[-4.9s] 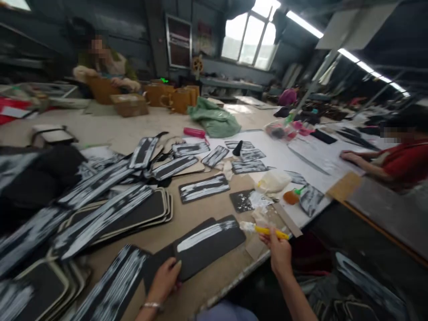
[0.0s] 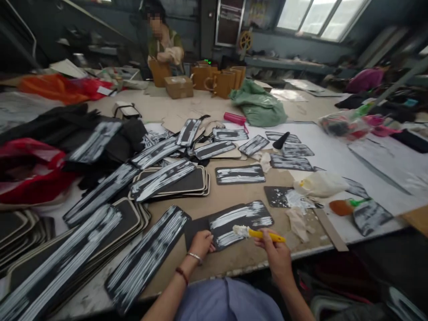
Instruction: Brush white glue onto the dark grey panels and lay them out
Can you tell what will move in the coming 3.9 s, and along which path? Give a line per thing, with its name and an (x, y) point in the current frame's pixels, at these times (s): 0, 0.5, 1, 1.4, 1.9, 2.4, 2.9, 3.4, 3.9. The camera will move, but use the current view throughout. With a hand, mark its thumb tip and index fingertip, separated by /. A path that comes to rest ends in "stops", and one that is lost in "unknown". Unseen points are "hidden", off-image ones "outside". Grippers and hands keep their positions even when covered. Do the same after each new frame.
yellow-handled glue brush: (258, 235) (233, 234) (289, 219) (281, 228) (245, 222) (266, 210) (266, 227) (248, 234) (277, 213)
dark grey rectangular panel: (241, 224) (239, 223) (238, 224) (238, 223) (238, 223) (234, 222) stops
right hand: (264, 230)/(261, 229) (242, 231)/(240, 231) (286, 218)/(284, 217) (279, 234)/(275, 228) (250, 219)/(245, 220) (268, 207)/(264, 207) (273, 224)/(269, 223) (252, 231)/(248, 231) (282, 213)/(278, 213)

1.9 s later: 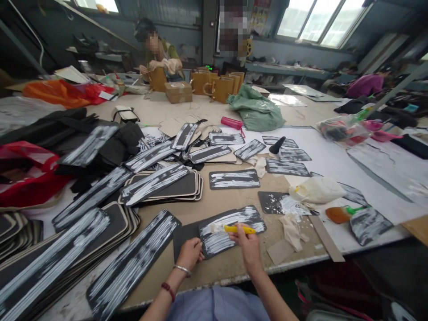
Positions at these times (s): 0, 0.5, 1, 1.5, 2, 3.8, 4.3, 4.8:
yellow-handled glue brush: (233, 229) (256, 217) (256, 235) (236, 242) (268, 221) hidden hidden (211, 220)
dark grey rectangular panel: (231, 230) (227, 228) (228, 228) (229, 226) (226, 227) (25, 211) outside outside
left hand: (201, 243)/(201, 250) (204, 244)/(202, 251) (202, 244)/(202, 250) (200, 244)/(202, 250) (201, 244)/(202, 251) outside unknown
right hand: (238, 226)/(235, 227) (258, 214)/(255, 214) (262, 233)/(259, 231) (239, 239)/(236, 239) (272, 221)/(269, 220) unknown

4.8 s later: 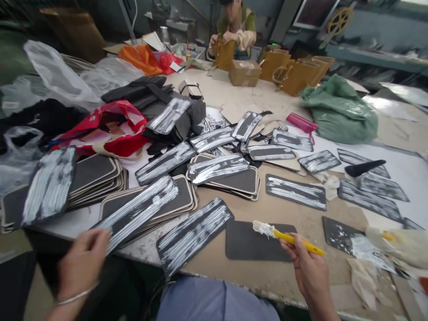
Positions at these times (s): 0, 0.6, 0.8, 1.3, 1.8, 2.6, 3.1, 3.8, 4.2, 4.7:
yellow-handled glue brush: (286, 238) (321, 261) (305, 248) (292, 234) (289, 243) (283, 258) (350, 274) (278, 243) (342, 255) (330, 260)
dark grey rectangular panel: (259, 242) (290, 242) (293, 242) (293, 238) (299, 240) (294, 243) (299, 243) (292, 243) (292, 243) (296, 244)
left hand: (140, 238)/(136, 237) (247, 261)/(251, 247) (250, 257)/(254, 246) (254, 254)/(256, 247) (257, 254)/(256, 246) (239, 243)/(251, 247) (253, 253)/(254, 250) (251, 253)/(252, 251) (251, 253)/(254, 249) (253, 256)/(256, 247)
right hand: (297, 238)/(292, 237) (332, 262)/(323, 259) (317, 249)/(308, 246) (300, 231)/(294, 233) unknown

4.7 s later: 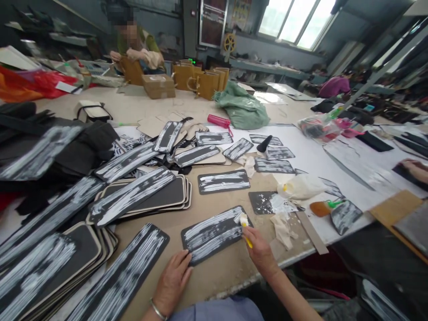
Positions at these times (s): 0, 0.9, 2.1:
yellow-handled glue brush: (246, 231) (245, 239) (225, 245)
left hand: (190, 267)/(192, 256) (189, 266)/(193, 256) (191, 246)/(187, 251)
right hand: (247, 240)/(241, 232) (246, 245)/(240, 236) (225, 254)/(220, 246)

